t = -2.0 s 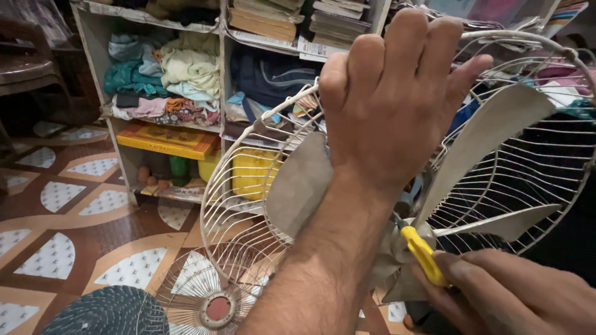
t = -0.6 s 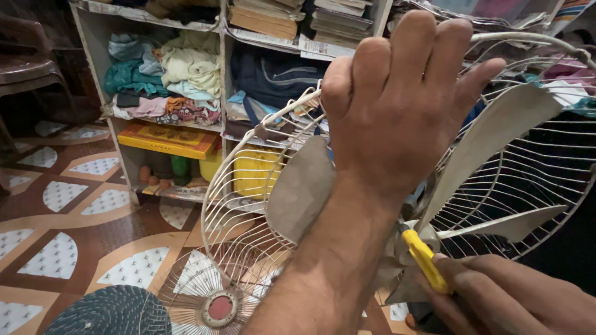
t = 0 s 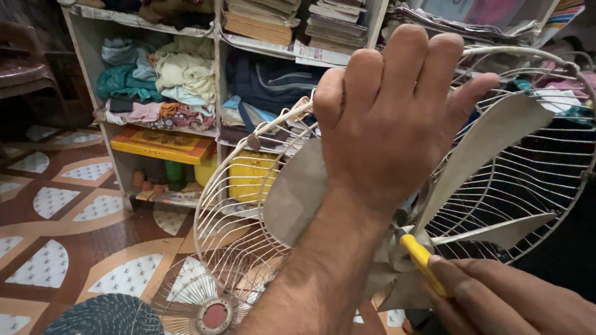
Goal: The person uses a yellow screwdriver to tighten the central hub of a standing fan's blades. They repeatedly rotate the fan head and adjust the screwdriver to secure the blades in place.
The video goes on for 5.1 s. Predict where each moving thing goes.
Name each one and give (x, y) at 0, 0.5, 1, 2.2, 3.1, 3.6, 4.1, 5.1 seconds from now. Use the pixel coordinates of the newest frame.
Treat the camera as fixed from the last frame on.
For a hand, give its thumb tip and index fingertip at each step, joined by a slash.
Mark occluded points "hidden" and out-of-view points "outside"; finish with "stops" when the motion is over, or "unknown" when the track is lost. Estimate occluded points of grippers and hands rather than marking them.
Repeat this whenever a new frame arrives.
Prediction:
yellow screwdriver: (417, 254) (413, 240) (436, 263) (414, 256) (409, 250) (412, 253) (417, 256) (408, 246)
left hand: (478, 82)/(433, 54) (473, 71)/(430, 54) (469, 71)/(431, 46) (471, 70)/(428, 53) (469, 75)/(431, 49) (470, 82)/(429, 47) (475, 69)/(435, 52) (449, 71)/(437, 47)
right hand: (435, 290)/(436, 267) (460, 279)/(437, 243) (465, 302)/(464, 270) (439, 301)/(423, 267) (438, 301)/(419, 263) (428, 295)/(425, 269) (420, 279)/(443, 267) (456, 310)/(426, 276)

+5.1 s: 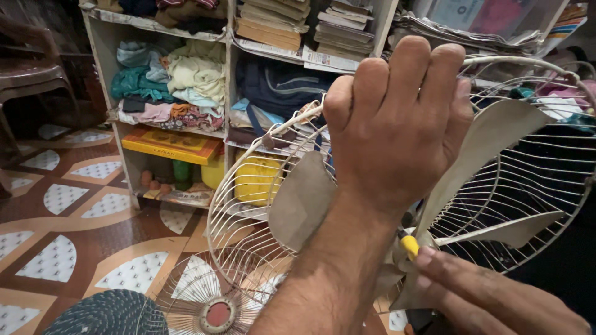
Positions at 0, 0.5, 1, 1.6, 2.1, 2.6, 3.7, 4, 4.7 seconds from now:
yellow screwdriver: (411, 247) (417, 247) (418, 252) (406, 257) (425, 251) (426, 258) (424, 257) stops
left hand: (453, 81)/(442, 58) (449, 83)/(443, 58) (444, 83)/(441, 56) (443, 88)/(442, 55) stops
right hand: (455, 309)/(427, 276) (447, 301)/(430, 281) (453, 299)/(450, 278) (410, 308)/(403, 289) (451, 292)/(447, 272) (451, 305)/(446, 290) (439, 301)/(433, 288) (455, 314)/(442, 289) (440, 315)/(422, 280)

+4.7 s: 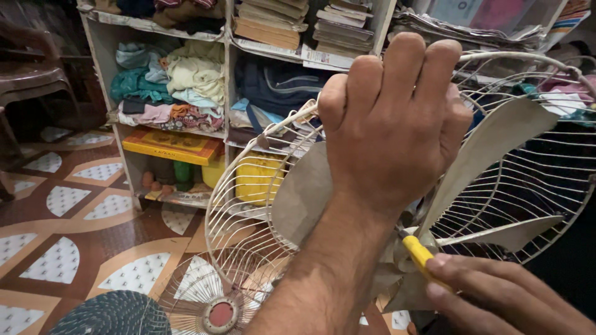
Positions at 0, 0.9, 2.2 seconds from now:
standing fan with white wire cage: (424, 198) (409, 192) (422, 204)
grey fan blade assembly: (414, 248) (414, 248) (421, 259)
left hand: (440, 89)/(442, 53) (414, 96)/(448, 26) (380, 205)/(372, 202)
right hand: (440, 314)/(422, 280) (525, 68)/(532, 76) (516, 98)/(516, 117)

